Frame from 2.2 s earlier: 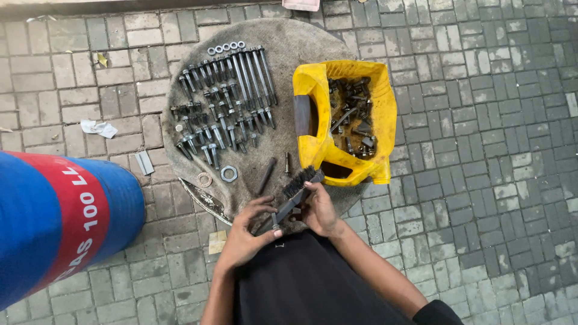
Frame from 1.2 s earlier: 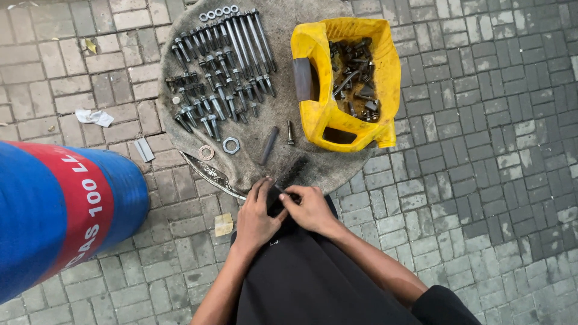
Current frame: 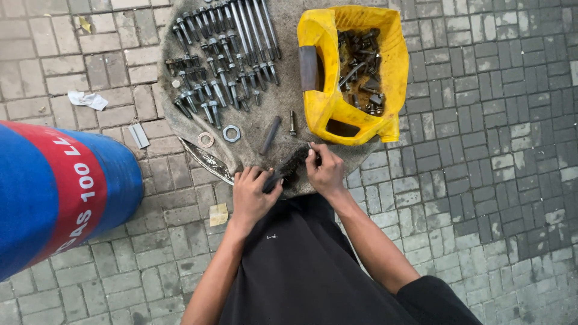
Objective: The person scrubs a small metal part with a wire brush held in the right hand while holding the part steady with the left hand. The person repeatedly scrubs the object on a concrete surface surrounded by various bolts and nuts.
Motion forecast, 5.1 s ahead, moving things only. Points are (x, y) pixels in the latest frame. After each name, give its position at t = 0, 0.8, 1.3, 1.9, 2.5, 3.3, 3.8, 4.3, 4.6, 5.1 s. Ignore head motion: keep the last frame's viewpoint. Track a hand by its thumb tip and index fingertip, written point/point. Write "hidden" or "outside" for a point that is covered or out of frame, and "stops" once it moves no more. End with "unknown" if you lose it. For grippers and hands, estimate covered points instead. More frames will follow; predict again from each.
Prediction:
short dark steel bolt: (312, 152) (300, 170) (303, 164) (303, 164) (316, 156) (301, 170) (302, 168) (308, 166) (305, 168) (297, 170)
right hand: (313, 150)/(311, 148) (293, 166)/(293, 162) (300, 163)/(298, 160) (299, 164)/(298, 160) (313, 152)/(313, 152) (296, 171)/(294, 164) (297, 167)/(295, 159) (301, 163)/(301, 157) (300, 164)/(299, 162) (288, 167)/(288, 166)

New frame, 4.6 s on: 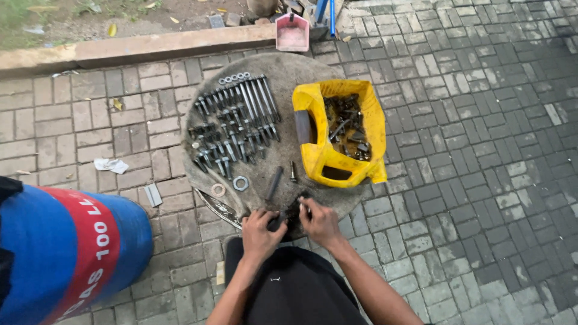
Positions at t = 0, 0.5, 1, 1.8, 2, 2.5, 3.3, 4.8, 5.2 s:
short dark steel bolt: (306, 209) (299, 211) (310, 207) (322, 194) (298, 215) (316, 199) (296, 215) (308, 203) (316, 196)
right hand: (302, 206)/(300, 204) (291, 209)/(291, 209) (304, 204)/(302, 203) (320, 192)/(319, 190) (294, 217)/(295, 212) (311, 197)/(308, 196) (291, 213)/(290, 211) (302, 202)/(299, 202) (312, 192)/(309, 191)

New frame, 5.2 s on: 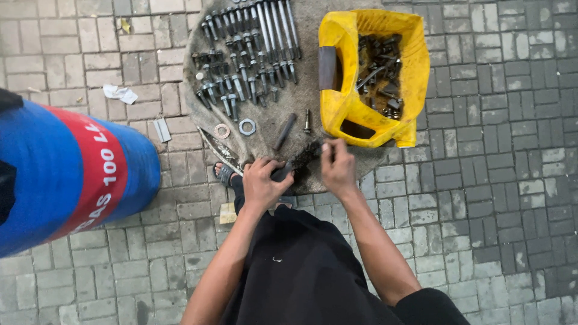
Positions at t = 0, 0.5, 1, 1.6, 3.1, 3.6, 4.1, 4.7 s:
short dark steel bolt: (331, 152) (308, 167) hidden hidden hidden (305, 174) (322, 157) (322, 151)
right hand: (327, 147)/(323, 146) (305, 165)/(304, 164) (332, 153)/(328, 158) (297, 169)/(298, 165) (323, 152)/(317, 151) (298, 171)/(296, 171) (330, 151)/(315, 149) (327, 157)/(318, 147)

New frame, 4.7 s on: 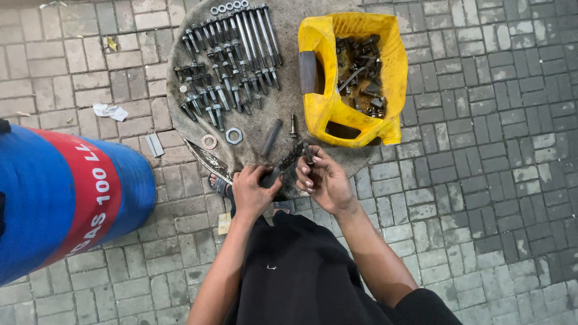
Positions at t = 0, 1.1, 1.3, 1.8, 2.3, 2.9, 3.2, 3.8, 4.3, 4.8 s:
short dark steel bolt: (308, 154) (302, 161) (301, 155) (302, 148) (303, 151) (305, 156) (299, 159) (325, 168) (312, 174) (312, 167)
left hand: (280, 178)/(271, 173) (281, 177)/(272, 174) (282, 179)/(272, 172) (283, 181)/(272, 173) (267, 177)/(259, 164) (268, 173)/(261, 165) stops
right hand: (313, 159)/(304, 151) (295, 162)/(293, 157) (292, 158)/(291, 155) (291, 151)/(296, 142) (294, 153)/(304, 143) (299, 157)/(303, 160) (294, 161)/(296, 161) (321, 168)/(322, 163) (305, 173)/(310, 172) (307, 163)/(311, 163)

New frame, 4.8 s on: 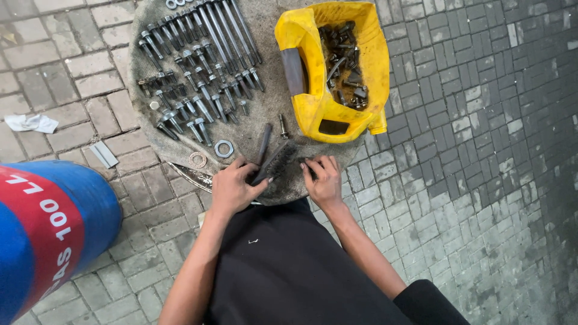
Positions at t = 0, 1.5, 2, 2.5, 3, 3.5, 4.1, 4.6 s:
short dark steel bolt: (308, 168) (297, 170) (306, 161) (296, 171) (297, 169) (302, 159) (288, 119) (257, 103)
right hand: (302, 165)/(305, 164) (289, 174)/(292, 168) (300, 162)/(300, 160) (290, 173)/(290, 168) (290, 169)/(292, 166) (299, 161)/(301, 160) (284, 124)/(277, 112) (277, 105)/(273, 95)

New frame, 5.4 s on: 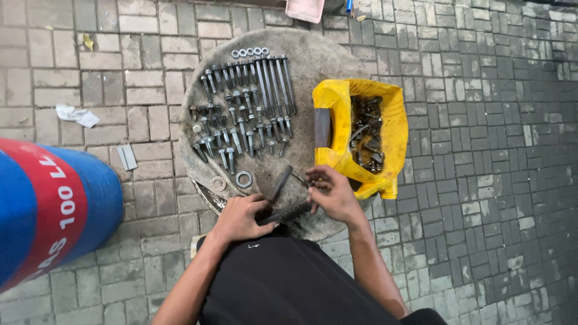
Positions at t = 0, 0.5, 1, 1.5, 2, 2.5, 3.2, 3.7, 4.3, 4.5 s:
short steel flange bolt: (302, 180) (300, 198) (317, 204) (325, 212) (299, 227) (325, 209) (328, 215) (312, 226) (292, 238) (286, 242)
left hand: (273, 226)/(267, 213) (274, 229)/(270, 215) (282, 231)/(277, 218) (284, 230)/(276, 223) stops
right hand: (311, 190)/(307, 172) (309, 207)/(305, 202) (324, 206)/(321, 203) (320, 211)/(320, 209) (299, 233)/(299, 229) (325, 210)/(325, 208) (324, 211)/(322, 206) (300, 229)/(294, 235) (332, 209)/(324, 197) (287, 244)/(278, 236)

